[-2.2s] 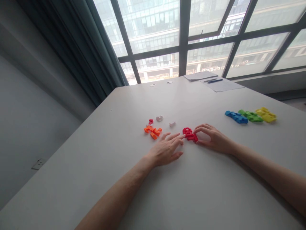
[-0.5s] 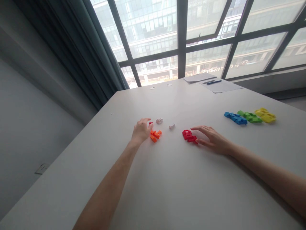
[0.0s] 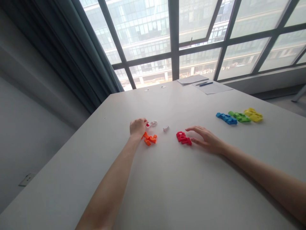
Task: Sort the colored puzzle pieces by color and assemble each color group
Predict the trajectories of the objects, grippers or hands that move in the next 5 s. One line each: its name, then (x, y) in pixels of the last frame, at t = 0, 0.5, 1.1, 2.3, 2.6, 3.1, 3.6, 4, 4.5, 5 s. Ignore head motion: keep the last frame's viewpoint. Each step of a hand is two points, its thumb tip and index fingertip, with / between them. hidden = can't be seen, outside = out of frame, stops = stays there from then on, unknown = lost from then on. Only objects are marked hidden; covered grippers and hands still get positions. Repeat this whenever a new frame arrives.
small red puzzle piece: (147, 126) (161, 133) (162, 139) (173, 144) (174, 147) (172, 147) (172, 146) (173, 144) (174, 146) (175, 147)
red T-shaped puzzle piece: (186, 141) (186, 141) (186, 141) (186, 141) (186, 141) (186, 141) (186, 141) (186, 141) (191, 143) (188, 151)
white puzzle piece: (154, 134) (161, 136) (162, 143) hidden hidden hidden hidden hidden hidden hidden
left hand: (147, 122)/(148, 124) (160, 130)/(161, 129) (162, 135)/(162, 134) (173, 142)/(173, 141) (174, 145)/(173, 143) (174, 149)/(174, 146) (175, 148)/(173, 143) (175, 147)/(173, 144) (175, 148)/(174, 143) (175, 148)/(175, 147)
right hand: (191, 140)/(186, 132) (191, 140)/(186, 135) (166, 142)/(167, 141) (184, 143)/(180, 140) (190, 135)/(188, 134) (193, 134)/(189, 133) (193, 136)/(188, 133) (187, 143)/(187, 137) (192, 145)/(190, 140) (190, 150)/(188, 149)

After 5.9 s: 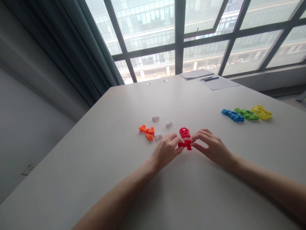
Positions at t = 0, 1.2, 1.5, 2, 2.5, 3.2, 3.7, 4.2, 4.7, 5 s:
small red puzzle piece: (181, 144) (183, 140) (183, 140) (183, 139) (184, 142) (186, 140) (186, 139) (185, 141) (184, 137) (183, 136)
red T-shaped puzzle piece: (188, 144) (190, 141) (190, 142) (190, 141) (192, 140) (193, 138) (193, 137) (194, 140) (190, 138) (190, 137)
left hand: (183, 146)/(182, 146) (187, 143)/(183, 140) (189, 143)/(184, 141) (189, 141)/(184, 140) (184, 137)/(187, 143) (188, 138)/(189, 142) (188, 143)/(186, 140) (188, 143)/(188, 141) (182, 137)/(183, 135) (182, 138)/(181, 134)
right hand: (193, 144)/(192, 144) (196, 143)/(194, 144) (195, 143)/(193, 144) (195, 144)/(192, 144) (198, 143)/(195, 143) (198, 140)/(197, 135) (194, 141)/(193, 134) (194, 142)/(193, 139) (191, 142)/(189, 136) (193, 139)/(191, 136)

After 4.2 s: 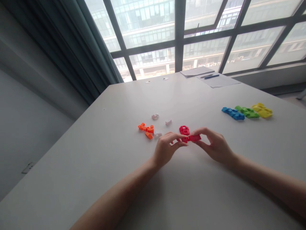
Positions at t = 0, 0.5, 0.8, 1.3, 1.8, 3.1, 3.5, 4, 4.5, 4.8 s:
small red puzzle piece: (185, 139) (184, 135) (183, 134) (182, 133) (189, 124) (187, 131) stops
red T-shaped puzzle piece: (195, 138) (190, 136) (190, 136) (189, 134) (195, 125) (191, 132) stops
red arched puzzle piece: (184, 128) (184, 128) (184, 128) (184, 128) (184, 128) (188, 140) (188, 140) (188, 140) (179, 136) (180, 137)
red notched puzzle piece: (185, 132) (185, 132) (185, 132) (185, 132) (185, 132) (190, 146) (190, 146) (189, 146) (184, 139) (184, 139)
left hand: (188, 142)/(188, 140) (182, 135)/(183, 134) (182, 136)/(182, 132) (181, 135)/(180, 131) (184, 143)/(184, 128) (189, 149)/(187, 137) (189, 149)/(186, 138) (188, 148)/(185, 140) (183, 143)/(178, 137) (184, 146)/(183, 133)
right hand: (194, 140)/(193, 137) (191, 141)/(189, 134) (193, 137)/(191, 134) (193, 137)/(192, 134) (199, 124)/(198, 122) (194, 130)/(192, 129) (194, 131)/(192, 130) (194, 131)/(191, 130) (195, 133)/(191, 127) (195, 135)/(188, 128)

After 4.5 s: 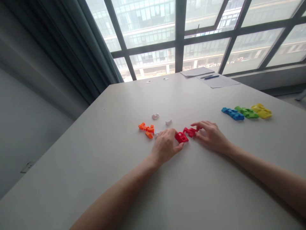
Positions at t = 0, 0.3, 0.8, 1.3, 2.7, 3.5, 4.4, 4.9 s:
red notched puzzle piece: (184, 139) (184, 138) (183, 140) (183, 142) (188, 141) (180, 131) (181, 131) (183, 132)
left hand: (182, 143)/(178, 137) (184, 145)/(183, 132) (180, 143)/(185, 136) (185, 144)/(185, 141) (189, 146)/(184, 138) (182, 137)/(178, 131) (182, 137)/(180, 129) (181, 136)/(181, 129)
right hand: (195, 132)/(191, 127) (194, 134)/(188, 128) (196, 139)/(185, 128) (194, 135)/(189, 131) (195, 134)/(192, 125) (193, 139)/(191, 129) stops

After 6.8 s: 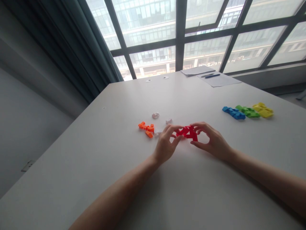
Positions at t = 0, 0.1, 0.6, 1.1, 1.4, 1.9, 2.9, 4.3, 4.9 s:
red notched puzzle piece: (184, 131) (184, 131) (178, 129) (172, 129) (178, 129) (177, 142) (183, 144) (183, 144) (184, 141)
left hand: (183, 135)/(185, 129) (182, 135)/(185, 129) (178, 133)/(178, 124) (170, 132)/(175, 121) (180, 133)/(179, 126) (185, 143)/(181, 144) (185, 141)/(184, 142) (173, 139)/(178, 127) (185, 145)/(183, 132)
right hand: (192, 141)/(191, 127) (192, 141)/(191, 128) (192, 138)/(192, 126) (194, 134)/(189, 125) (195, 134)/(191, 132) (194, 136)/(190, 135) (194, 136)/(190, 135) (190, 144)/(185, 141) (188, 144)/(190, 137)

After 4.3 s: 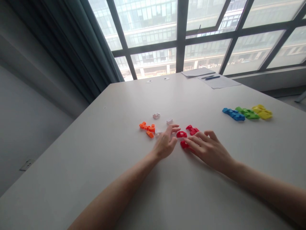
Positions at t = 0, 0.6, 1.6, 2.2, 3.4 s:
small red puzzle piece: (189, 128) (189, 128) (189, 128) (188, 128) (171, 125)
red T-shaped puzzle piece: (195, 132) (195, 132) (194, 132) (195, 130) (203, 123)
left hand: (174, 139)/(179, 127) (186, 145)/(184, 133) (186, 146)/(186, 137) (185, 145)/(185, 134) (171, 129)/(170, 125)
right hand: (191, 144)/(186, 141) (188, 144)/(191, 138) (197, 133)/(193, 130) (197, 131)/(195, 128) (203, 123)/(204, 121)

